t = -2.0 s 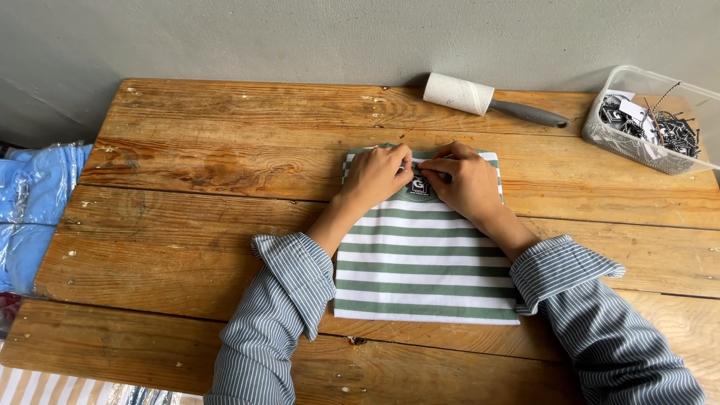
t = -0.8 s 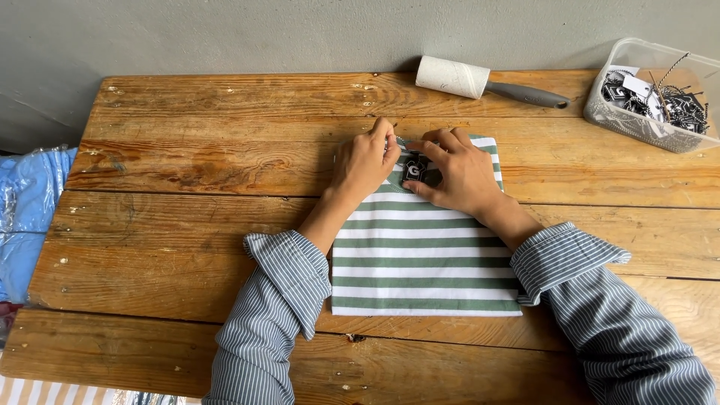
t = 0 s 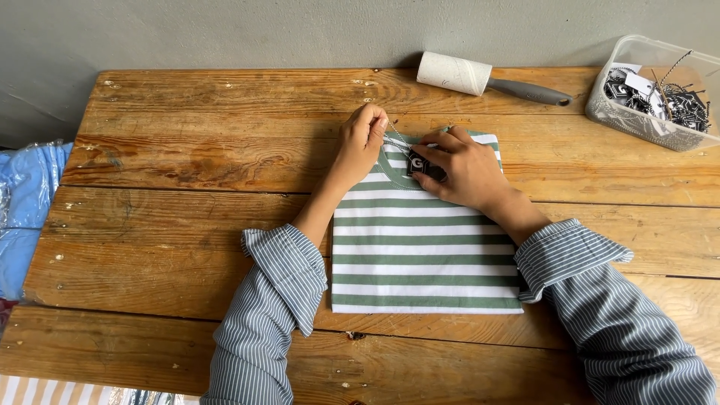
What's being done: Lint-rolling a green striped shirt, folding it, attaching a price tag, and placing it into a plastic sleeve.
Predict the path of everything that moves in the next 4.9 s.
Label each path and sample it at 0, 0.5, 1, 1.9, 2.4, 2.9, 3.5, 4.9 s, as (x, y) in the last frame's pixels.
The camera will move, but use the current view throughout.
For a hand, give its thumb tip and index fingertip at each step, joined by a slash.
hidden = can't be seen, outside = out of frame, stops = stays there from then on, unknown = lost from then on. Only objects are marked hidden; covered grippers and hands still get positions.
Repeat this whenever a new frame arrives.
left hand: (383, 117)/(386, 122) (387, 118)/(388, 124) (382, 116)/(386, 124) (386, 119)/(388, 121) (394, 127)/(392, 116) (394, 130)/(397, 127) (388, 127)/(391, 118) (387, 132)/(393, 124)
right hand: (416, 174)/(417, 149) (420, 174)/(417, 157) (423, 175)/(423, 157) (406, 159)/(406, 127) (405, 131)/(401, 118) (404, 131)/(404, 128) (402, 122)/(404, 111) (398, 131)/(399, 119)

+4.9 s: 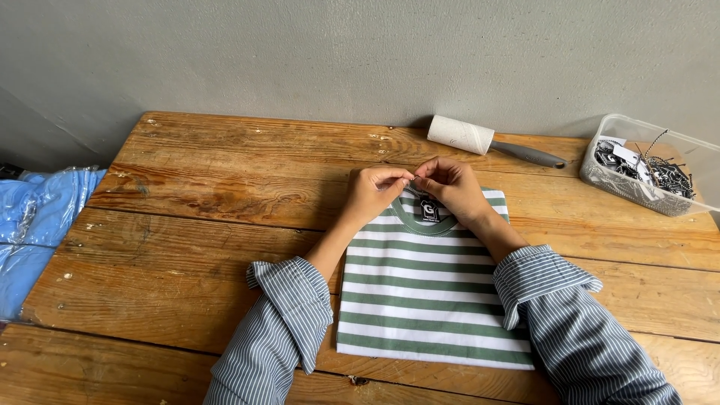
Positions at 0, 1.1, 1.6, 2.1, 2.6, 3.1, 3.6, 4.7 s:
right hand: (413, 183)/(415, 173) (413, 185)/(415, 175) (416, 175)/(423, 162) (415, 179)/(419, 151) (406, 191)/(411, 152) (412, 178)/(410, 156) (409, 188)/(409, 176) (417, 184)/(416, 186)

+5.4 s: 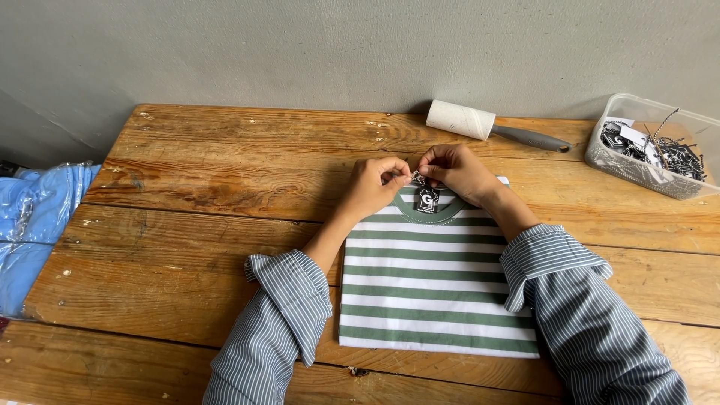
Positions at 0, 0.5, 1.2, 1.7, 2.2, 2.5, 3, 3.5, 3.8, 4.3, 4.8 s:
clear plastic sleeve: hidden hidden hidden hidden outside outside outside outside outside (396, 394) (302, 271)
left hand: (407, 180)/(410, 176) (416, 197)/(415, 192) (392, 242)/(368, 193) (335, 392)/(316, 316) outside outside outside outside outside (268, 310)/(274, 293) (230, 224)/(223, 200)
right hand: (420, 173)/(420, 170) (417, 176)/(414, 172) (492, 237)/(492, 189) outside outside outside outside outside outside (690, 392)/(677, 356) (518, 303)/(498, 285)

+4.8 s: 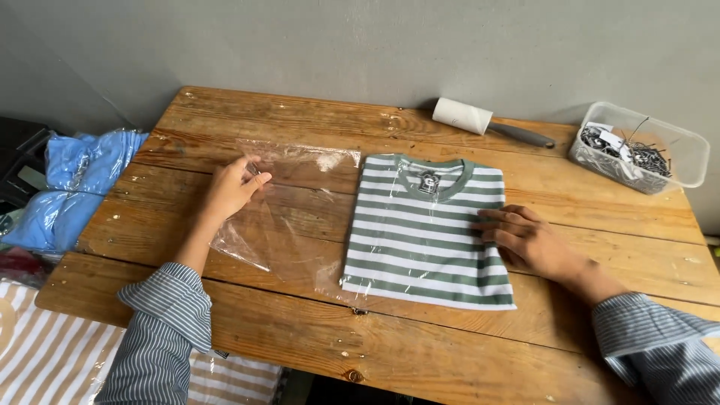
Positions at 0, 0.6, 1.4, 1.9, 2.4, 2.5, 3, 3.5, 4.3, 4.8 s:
green and white striped shirt: (428, 231) (543, 283) (554, 301) (548, 306) (541, 315) (545, 310) (520, 280) (477, 289) (485, 278) (471, 285)
clear plastic sleeve: (321, 219) (354, 219) (366, 163) (429, 209) (384, 197) (379, 203) (387, 204) (387, 208) (435, 183) (437, 181)
left hand: (267, 176)/(262, 159) (312, 175)/(308, 111) (444, 292)/(439, 232) (417, 227)/(416, 231) (385, 210)/(396, 180) (390, 210)/(400, 203) (417, 213)/(427, 207) (463, 268)/(462, 268) (538, 332)/(554, 312) (495, 294)/(517, 276)
right hand: (493, 256)/(478, 239) (531, 251)/(520, 232) (556, 291)/(564, 259) (548, 298)/(548, 265) (556, 301)/(534, 284) (564, 298)/(546, 281) (551, 288)/(542, 261) (500, 271)/(490, 248) (501, 288)/(493, 265) (500, 268)/(490, 242)

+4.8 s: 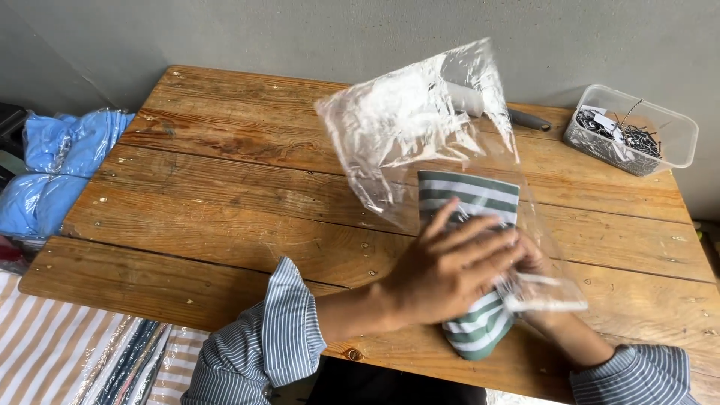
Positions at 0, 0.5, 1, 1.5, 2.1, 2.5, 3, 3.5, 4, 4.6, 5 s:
green and white striped shirt: (472, 261) (499, 242) (519, 235) (494, 237) (496, 241) (486, 253) (478, 239) (467, 235) (452, 232) (455, 232) (447, 231)
clear plastic sleeve: (439, 158) (508, 156) (516, 221) (507, 221) (506, 251) (494, 254) (484, 240) (467, 236) (461, 235) (465, 243) (460, 239)
left hand: (498, 268)/(521, 249) (479, 234)/(445, 171) (485, 297)/(458, 236) (450, 260)/(426, 228) (463, 295)/(437, 245) (430, 278)/(413, 232) (425, 291)/(408, 237) (421, 291)/(406, 240) (419, 294)/(402, 240) (431, 307)/(414, 250) (429, 309)/(402, 247)
right hand: (502, 243)/(492, 217) (516, 233)/(533, 214) (532, 221)/(529, 193) (527, 234)/(528, 196) (513, 234)/(503, 199) (457, 269)/(449, 227) (422, 241)/(425, 220) (394, 217)/(383, 183) (408, 230)/(403, 196) (425, 204)/(432, 170) (488, 314)/(475, 257)

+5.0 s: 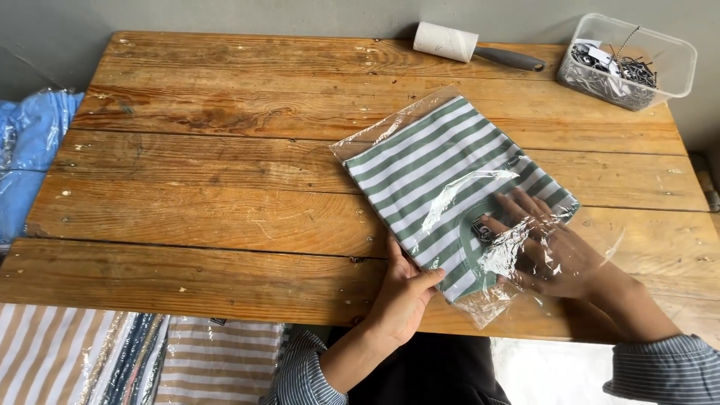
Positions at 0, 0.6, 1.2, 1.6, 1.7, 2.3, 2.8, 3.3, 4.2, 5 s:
green and white striped shirt: (458, 195) (465, 192) (447, 181) (451, 180) (451, 180) (453, 188) (453, 232) (431, 230) (428, 221) (430, 211)
clear plastic sleeve: (467, 202) (468, 202) (462, 200) (465, 200) (465, 200) (468, 204) (458, 207) (432, 209) (429, 201) (430, 208)
left hand: (441, 276)/(406, 216) (458, 310)/(400, 245) (449, 313)/(417, 244) (450, 320)/(399, 247) (429, 309)/(390, 245) (438, 261)/(470, 262) (363, 120)/(341, 55) (379, 110)/(375, 106) (367, 106)/(368, 80) (346, 152)/(351, 148)
right hand: (497, 275)/(482, 219) (473, 289)/(444, 237) (452, 243)/(424, 211) (501, 276)/(494, 220) (535, 307)/(527, 249) (555, 227)/(536, 213) (572, 117)/(547, 112) (504, 118)/(498, 115) (514, 108)/(507, 110) (510, 191)/(496, 177)

